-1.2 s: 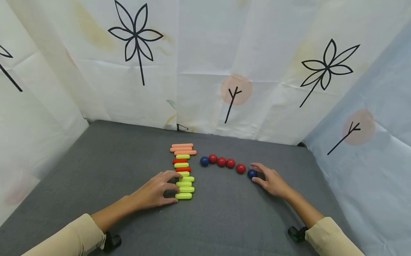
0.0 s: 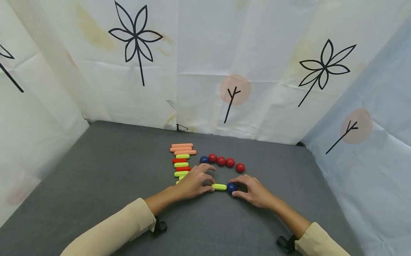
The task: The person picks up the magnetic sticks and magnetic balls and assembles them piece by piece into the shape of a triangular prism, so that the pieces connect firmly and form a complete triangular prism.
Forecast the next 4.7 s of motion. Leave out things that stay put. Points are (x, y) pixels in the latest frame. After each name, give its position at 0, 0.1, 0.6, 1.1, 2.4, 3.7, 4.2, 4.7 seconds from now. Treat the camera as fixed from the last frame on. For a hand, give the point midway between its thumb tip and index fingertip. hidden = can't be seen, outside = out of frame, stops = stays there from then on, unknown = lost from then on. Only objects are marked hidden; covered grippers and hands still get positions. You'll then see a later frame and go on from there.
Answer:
blue magnetic ball: (204, 160) (204, 160) (204, 161) (204, 161) (218, 175) stops
short yellow magnetic stick: (186, 189) (186, 189) (186, 189) (186, 189) (186, 189) (210, 193) (219, 194) (220, 194)
left hand: (214, 189) (214, 189) (205, 164) (205, 160) (204, 175) (209, 191) (217, 191) (185, 182)

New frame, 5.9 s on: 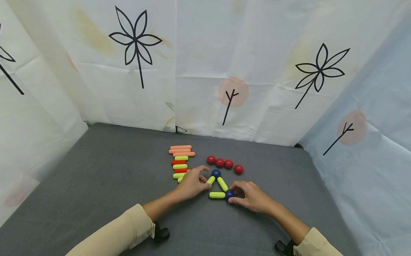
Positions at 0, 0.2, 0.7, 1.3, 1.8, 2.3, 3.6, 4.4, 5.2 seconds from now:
red magnetic ball: (211, 160) (211, 160) (211, 160) (209, 161) (206, 186) (206, 194) stops
short yellow magnetic stick: (180, 180) (180, 180) (180, 180) (180, 180) (180, 180) (180, 180) (180, 180) (185, 181) (212, 169)
left hand: (210, 180) (212, 179) (210, 159) (210, 156) (208, 182) (208, 191) (206, 189) (187, 181) (213, 167)
right hand: (227, 198) (229, 198) (230, 198) (229, 197) (230, 197) (224, 184) (225, 186) (228, 193) (228, 193)

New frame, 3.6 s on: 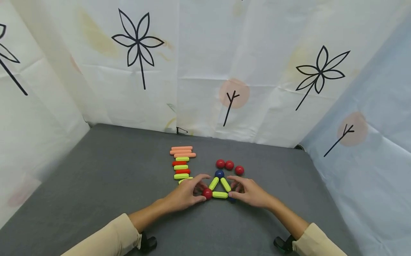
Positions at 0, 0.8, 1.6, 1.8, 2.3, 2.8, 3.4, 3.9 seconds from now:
short yellow magnetic stick: (184, 180) (186, 181) (213, 169) (221, 166) stops
short yellow magnetic stick: (181, 176) (181, 176) (181, 176) (181, 176) (181, 176) (183, 177) (189, 181) (209, 187)
left hand: (207, 190) (188, 182) (214, 168) (221, 165) (212, 167) (183, 173) (191, 179) (209, 186)

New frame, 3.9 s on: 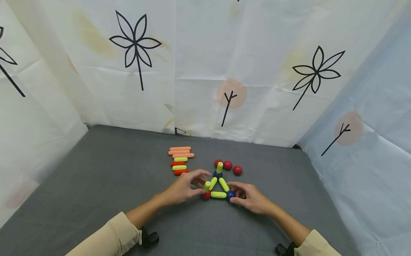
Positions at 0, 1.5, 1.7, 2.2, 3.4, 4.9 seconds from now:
red magnetic ball: (227, 165) hidden hidden (228, 165) (207, 182) (207, 183)
red magnetic ball: (238, 171) (224, 159) (222, 160) stops
left hand: (207, 186) (206, 196) (206, 196) (206, 196) (206, 195) (173, 156)
right hand: (227, 193) (223, 160) (222, 160) (226, 166) (207, 183) (227, 194)

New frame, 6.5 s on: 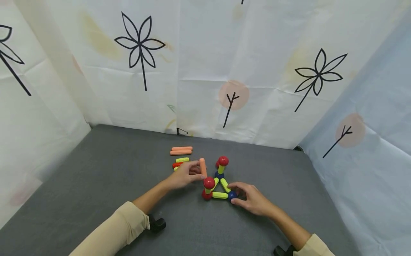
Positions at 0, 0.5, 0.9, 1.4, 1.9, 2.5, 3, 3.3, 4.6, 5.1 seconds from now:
blue magnetic ball: (232, 196) (232, 196) (232, 196) (232, 196) (232, 196) (232, 196) (232, 195) (232, 195) (224, 201) (225, 201)
blue magnetic ball: (220, 176) (220, 176) (220, 176) (220, 176) (220, 176) (220, 176) (220, 176) (220, 176) (232, 179) (235, 179)
red magnetic ball: (207, 196) (207, 196) (207, 196) (207, 196) (207, 196) (207, 196) (207, 196) (207, 196) (209, 179) (212, 178)
red magnetic ball: (209, 183) (209, 183) (209, 183) (209, 183) (209, 183) (209, 183) (209, 183) (209, 183) (212, 167) (217, 165)
red magnetic ball: (223, 161) (223, 161) (223, 161) (223, 161) (223, 161) (223, 161) (223, 161) (223, 161) (238, 166) (242, 167)
short yellow magnetic stick: (216, 182) (216, 182) (216, 182) (216, 182) (216, 182) (216, 182) (216, 182) (216, 182) (221, 180) (225, 180)
short yellow magnetic stick: (221, 170) (221, 170) hidden hidden hidden hidden hidden hidden (234, 173) (238, 175)
short yellow magnetic stick: (208, 191) (208, 191) (208, 191) (208, 191) (208, 191) (208, 191) (208, 191) (208, 191) (210, 175) (214, 173)
long peach magnetic stick: (203, 168) (216, 172) (217, 173) (218, 176) (218, 176) (218, 176) (218, 176) (218, 176) (222, 174) (225, 173)
short red magnetic stick: (183, 173) (183, 173) (183, 173) (183, 173) (185, 174) (211, 169) (217, 171) (219, 172) (225, 166) (230, 166)
left hand: (204, 173) (213, 177) (215, 175) (185, 168) (183, 175) (208, 167) (212, 169) (213, 170) (212, 175) (200, 166)

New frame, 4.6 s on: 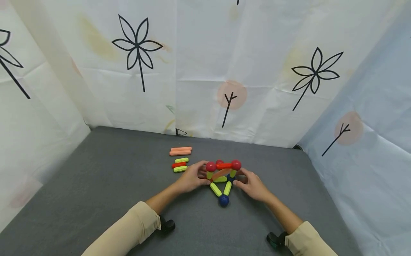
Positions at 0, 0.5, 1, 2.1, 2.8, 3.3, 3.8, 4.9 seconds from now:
red magnetic ball: (219, 162) hidden hidden hidden hidden hidden (210, 145) (228, 185)
short yellow magnetic stick: (180, 169) (181, 169) (181, 170) (227, 193) stops
left hand: (211, 175) (199, 166) (179, 170) (227, 195) (205, 167) (218, 164) (208, 143) (222, 176)

